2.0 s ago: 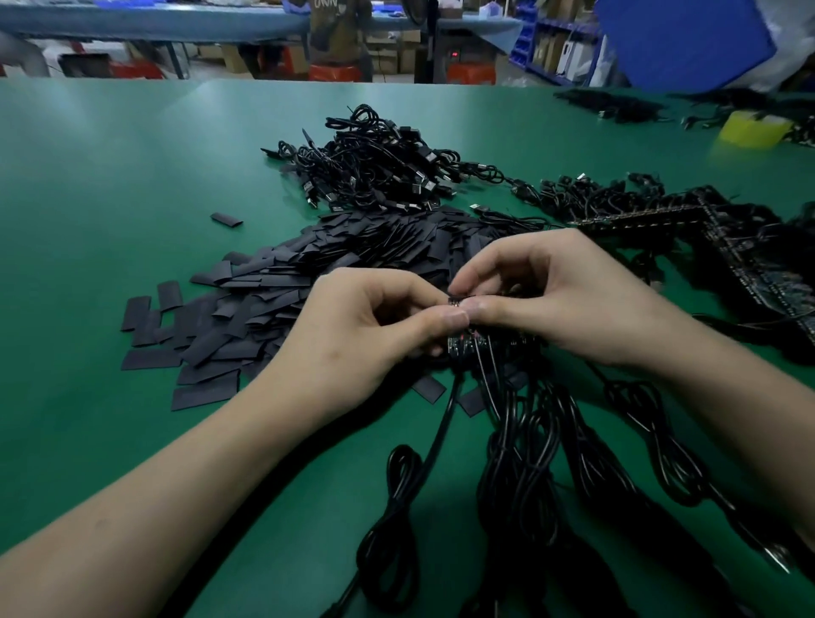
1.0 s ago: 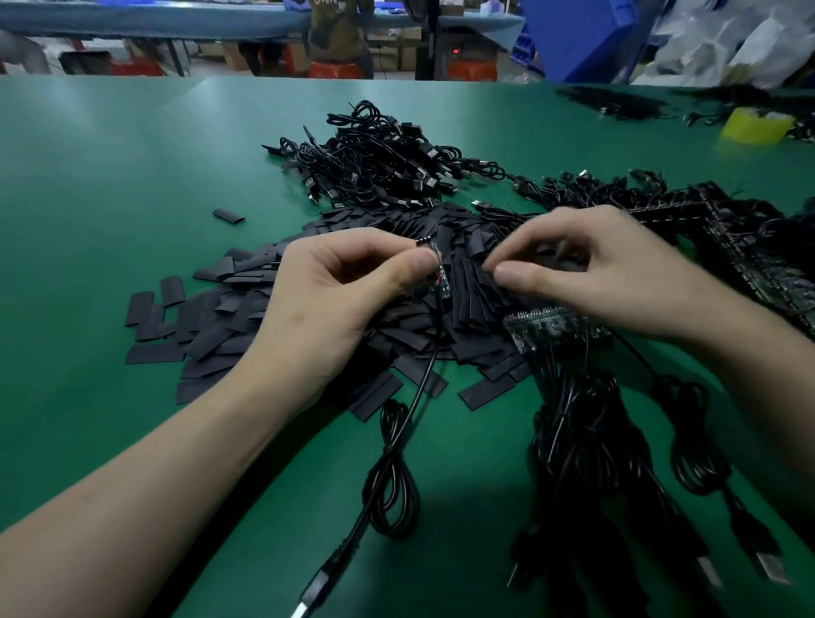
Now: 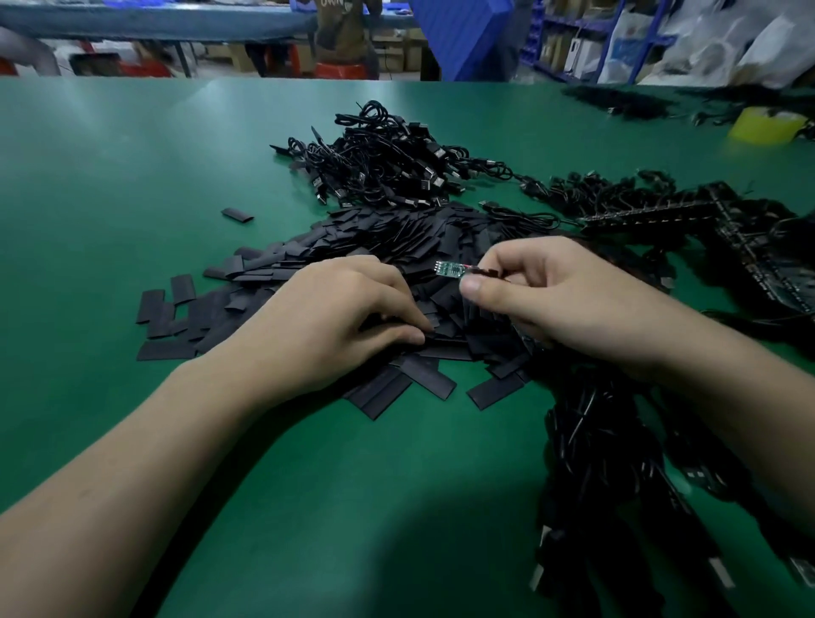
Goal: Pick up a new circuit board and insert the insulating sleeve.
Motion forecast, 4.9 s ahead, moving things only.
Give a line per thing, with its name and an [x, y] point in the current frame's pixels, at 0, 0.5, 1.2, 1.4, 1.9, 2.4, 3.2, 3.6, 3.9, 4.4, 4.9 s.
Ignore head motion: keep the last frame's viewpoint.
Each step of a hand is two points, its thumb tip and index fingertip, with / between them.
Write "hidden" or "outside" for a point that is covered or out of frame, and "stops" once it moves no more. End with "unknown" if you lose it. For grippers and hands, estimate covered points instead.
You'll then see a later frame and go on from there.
small green circuit board with black USB cable: [452, 270] [460, 272] [470, 268] [471, 267] [469, 277] [475, 289] [465, 290] [462, 298] [461, 295] [458, 300] [459, 305]
flat black insulating sleeve: hidden hidden [432, 270] [432, 269] [432, 275] [442, 296] [448, 292] [447, 299] [446, 296] [444, 300] [446, 305]
left hand: [429, 334]/[432, 329] [442, 296]/[445, 283] [432, 275]/[431, 253] [430, 275]/[429, 253] [432, 285]/[431, 260] [444, 304]/[438, 275] [451, 293]/[453, 270] [451, 308]/[450, 280] [449, 299]/[448, 277] [455, 311]/[450, 284] [461, 313]/[462, 293]
right hand: [457, 279]/[478, 309] [459, 299]/[465, 314] [493, 249]/[505, 304] [494, 247]/[511, 304] [490, 258]/[506, 313] [488, 268]/[511, 318] [483, 287]/[488, 316] [476, 291]/[477, 318] [475, 291]/[475, 320] [475, 296]/[473, 330] [473, 301]/[472, 334]

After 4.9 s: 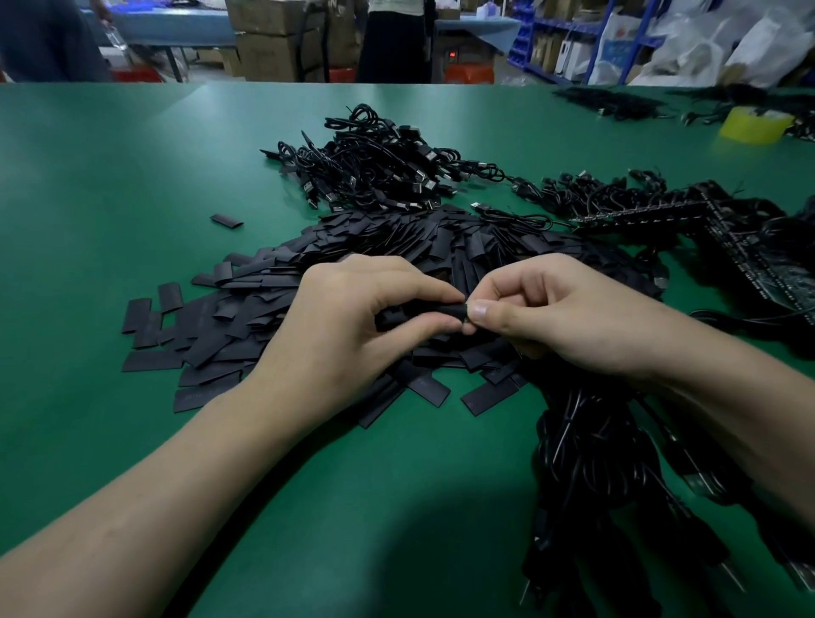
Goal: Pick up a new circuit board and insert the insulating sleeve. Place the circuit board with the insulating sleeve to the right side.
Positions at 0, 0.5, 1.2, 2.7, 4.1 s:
small green circuit board with black USB cable: [451, 310] [452, 300] [436, 265] [321, 93] hidden
flat black insulating sleeve: [438, 310] [439, 302] [435, 263] [320, 95] hidden
strip of joined circuit boards with black cables: [545, 332] [545, 332] [545, 332] [545, 332] [515, 327]
left hand: [454, 317]/[454, 297] [453, 303]/[449, 281] [451, 288]/[421, 237] [428, 267]/[401, 227] [477, 317]/[463, 299]
right hand: [465, 305]/[465, 339] [477, 297]/[473, 329] [468, 295]/[462, 307] [383, 83]/[404, 113] [484, 306]/[497, 296]

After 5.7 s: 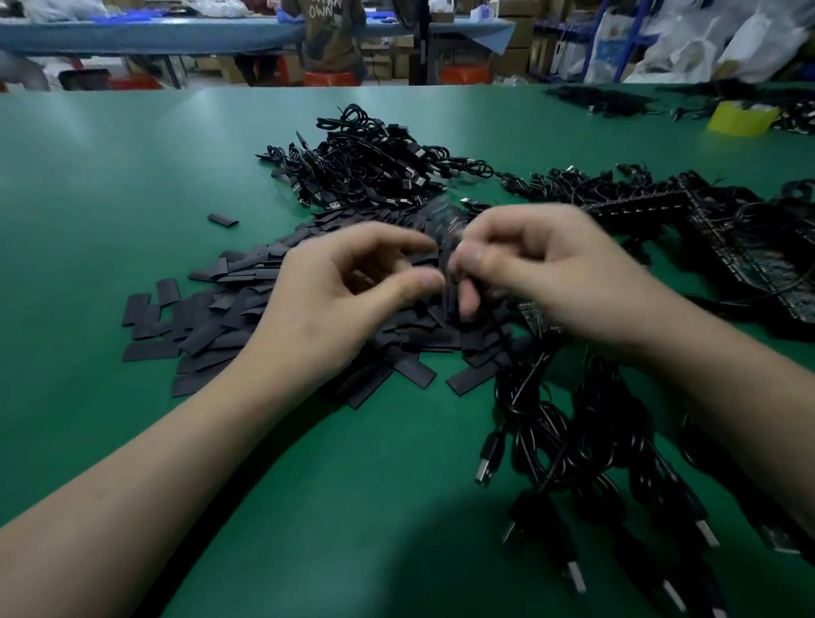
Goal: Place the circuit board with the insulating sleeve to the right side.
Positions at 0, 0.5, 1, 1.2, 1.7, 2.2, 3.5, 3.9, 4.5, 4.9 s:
small green circuit board with black USB cable: [446, 227] [445, 179] [445, 124] [444, 99] [474, 127] [563, 84] hidden [485, 151] [440, 250] [444, 251]
flat black insulating sleeve: hidden hidden hidden [461, 333] [470, 346] [480, 340] [498, 386] [457, 262] [435, 288] [414, 261]
strip of joined circuit boards with black cables: [554, 316] [528, 304] [507, 294] stops

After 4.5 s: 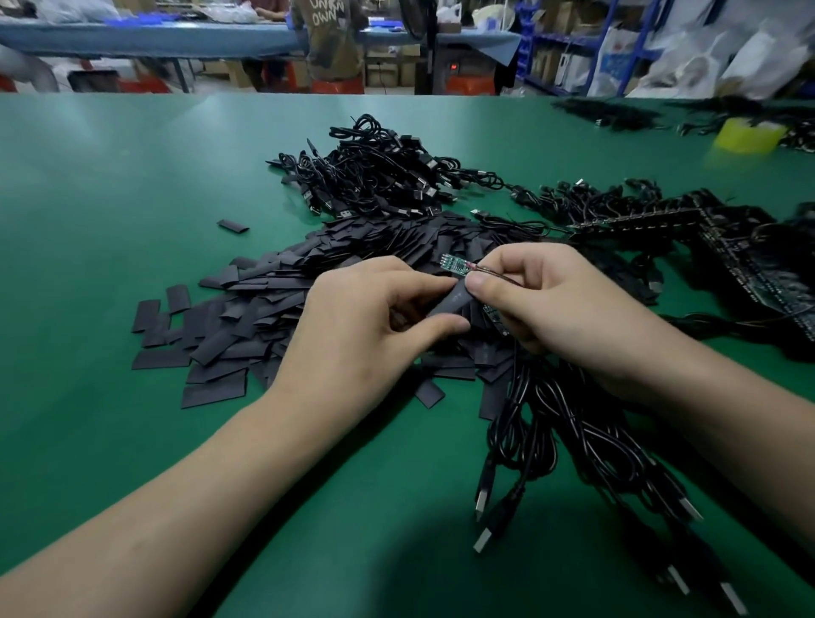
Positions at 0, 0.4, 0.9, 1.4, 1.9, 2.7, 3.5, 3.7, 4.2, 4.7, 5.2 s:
small green circuit board with black USB cable: [456, 265] [460, 266] [458, 289] [461, 300] [451, 289] [448, 296] [447, 290] [439, 293] [447, 291] [441, 268] [444, 273]
flat black insulating sleeve: [451, 303] [430, 275] [430, 288] [439, 302] [432, 290] [432, 295] [428, 290] [431, 293] [438, 291] [438, 267] [443, 272]
left hand: [467, 321]/[459, 279] [425, 284]/[423, 259] [426, 296]/[426, 268] [431, 309]/[436, 281] [437, 299]/[437, 275] [441, 300]/[445, 280] [438, 296]/[442, 276] [443, 300]/[446, 279] [445, 295]/[452, 269] [448, 285]/[422, 243] [460, 305]/[440, 248]
right hand: [468, 272]/[473, 302] [476, 258]/[488, 307] [471, 285]/[489, 324] [471, 292]/[492, 328] [473, 287]/[475, 286] [474, 292]/[473, 286] [479, 287]/[478, 282] [468, 293]/[468, 289] [485, 290]/[459, 294] [475, 287]/[466, 289] [469, 298]/[460, 287]

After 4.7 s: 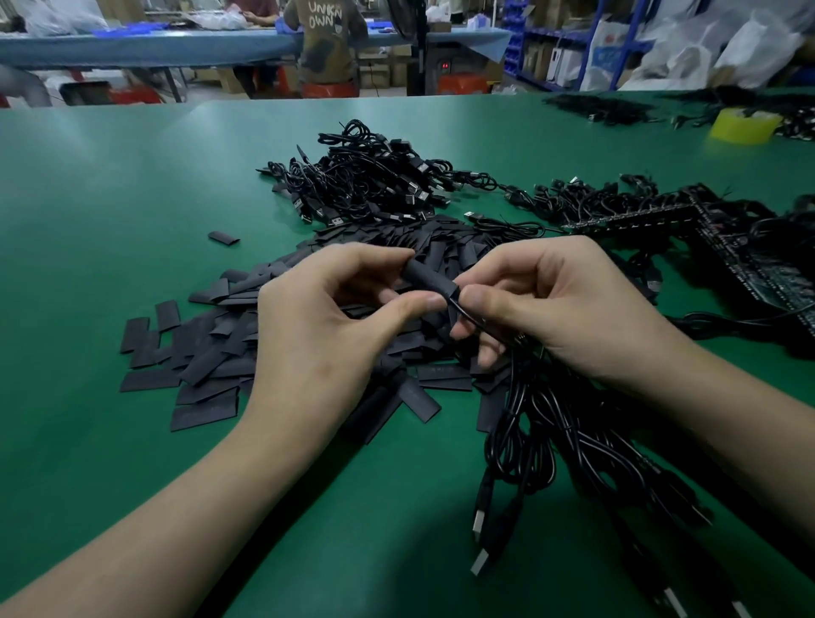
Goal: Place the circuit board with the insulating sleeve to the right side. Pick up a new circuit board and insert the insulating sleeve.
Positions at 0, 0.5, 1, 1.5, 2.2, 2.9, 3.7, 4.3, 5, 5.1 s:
small green circuit board with black USB cable: [432, 279] [435, 283] [438, 286] [368, 243] [295, 120] hidden hidden hidden hidden hidden
small green circuit board with black USB cable: hidden hidden hidden hidden hidden [483, 324] [466, 324] [431, 276] [557, 141] [588, 104]
flat black insulating sleeve: [429, 278] [434, 282] [437, 285] [366, 242] [295, 120] hidden hidden hidden hidden hidden
strip of joined circuit boards with black cables: [521, 316] [521, 316] [521, 316] [521, 316] [521, 316] [521, 316] [508, 313] [582, 301] [580, 336] [580, 336]
left hand: [440, 296]/[412, 253] [452, 317]/[431, 257] [455, 315]/[433, 263] [385, 249]/[361, 229] [426, 289]/[417, 259] [426, 299]/[435, 284] [469, 332]/[471, 340] [441, 266]/[441, 275] [444, 341]/[438, 319] [450, 354]/[443, 322]
right hand: [467, 298]/[459, 300] [462, 308]/[453, 298] [465, 312]/[461, 308] [479, 325]/[492, 342] [353, 112]/[344, 122] [463, 274]/[458, 276] [472, 317]/[473, 313] [556, 300]/[547, 302] [575, 156]/[567, 195] [611, 110]/[587, 171]

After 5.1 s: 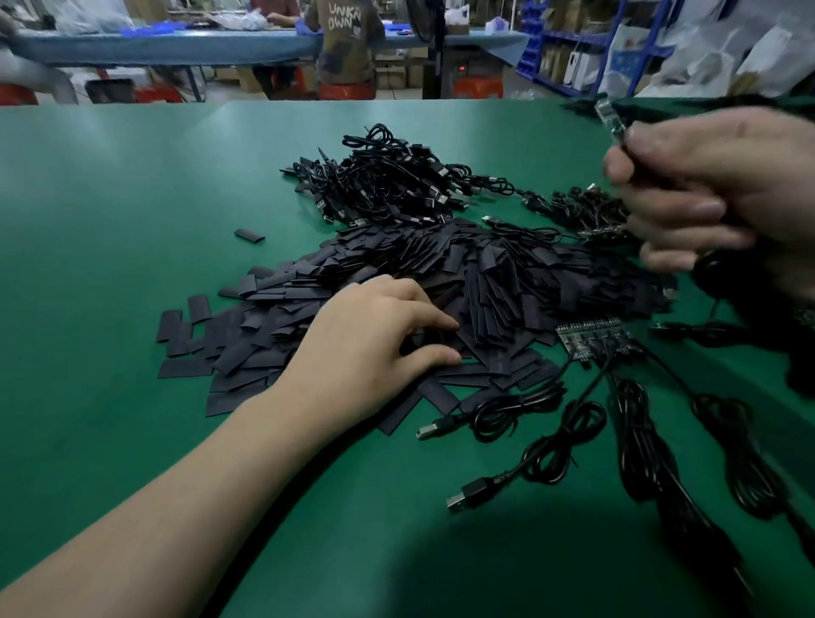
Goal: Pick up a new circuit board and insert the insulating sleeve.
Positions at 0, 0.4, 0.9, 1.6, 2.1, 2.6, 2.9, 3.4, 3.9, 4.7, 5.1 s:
small green circuit board with black USB cable: [613, 121] [463, 285] [479, 282] [483, 258] [483, 300] [486, 309] [479, 308] [480, 318] [481, 298] [468, 305] [457, 273]
flat black insulating sleeve: hidden hidden hidden [457, 291] [454, 296] [459, 314] [457, 312] [470, 324] [458, 304] [461, 306] [455, 272]
left hand: [469, 353]/[461, 322] [459, 344]/[458, 333] [438, 299]/[435, 301] [465, 305]/[456, 270] [451, 307]/[443, 280] [454, 323]/[452, 296] [465, 323]/[455, 295] [471, 330]/[474, 305] [461, 310]/[461, 286] [463, 309]/[461, 284] [460, 288]/[431, 257]
right hand: [636, 127]/[609, 183] [472, 288]/[482, 323] [467, 315]/[470, 317] [483, 269]/[473, 309] [496, 278]/[502, 331] [492, 284]/[491, 333] [488, 292]/[497, 343] [481, 301]/[481, 348] [503, 298]/[498, 294] [495, 308]/[493, 310] [491, 301]/[494, 296]

